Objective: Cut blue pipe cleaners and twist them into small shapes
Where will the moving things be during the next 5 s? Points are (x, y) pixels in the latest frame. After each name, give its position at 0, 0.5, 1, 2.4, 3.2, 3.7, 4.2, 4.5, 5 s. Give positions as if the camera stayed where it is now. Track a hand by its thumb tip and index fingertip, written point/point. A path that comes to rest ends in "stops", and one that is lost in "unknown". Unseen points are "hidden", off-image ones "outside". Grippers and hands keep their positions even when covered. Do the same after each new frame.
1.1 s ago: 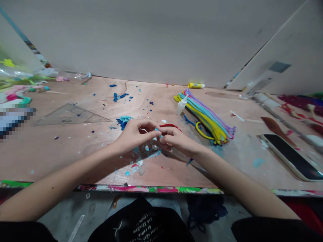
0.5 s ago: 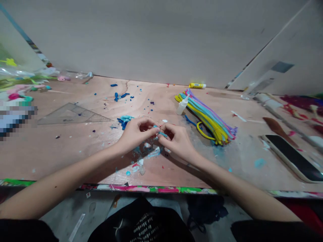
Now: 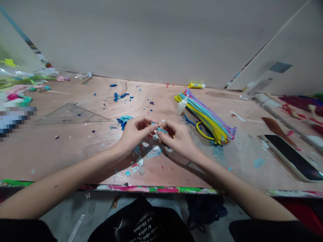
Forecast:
short light blue pipe cleaner: (160, 130) (160, 133) (159, 133) (160, 127) (160, 130) (158, 132) (161, 129) (162, 128) (165, 136)
left hand: (159, 127)/(157, 126) (160, 128)/(156, 128) (160, 128)/(157, 129) (157, 125)/(153, 125) (161, 129)/(156, 129) (160, 133)/(158, 132) (159, 126)/(154, 126) (160, 128)/(155, 127) (163, 134)/(159, 131)
right hand: (159, 133)/(161, 137) (162, 138)/(161, 140) (158, 136)/(164, 140) (162, 123)/(163, 129) (162, 132)/(160, 135) (163, 136)/(167, 139) (165, 132)/(160, 130) (161, 129)/(162, 132) (160, 138)/(160, 142)

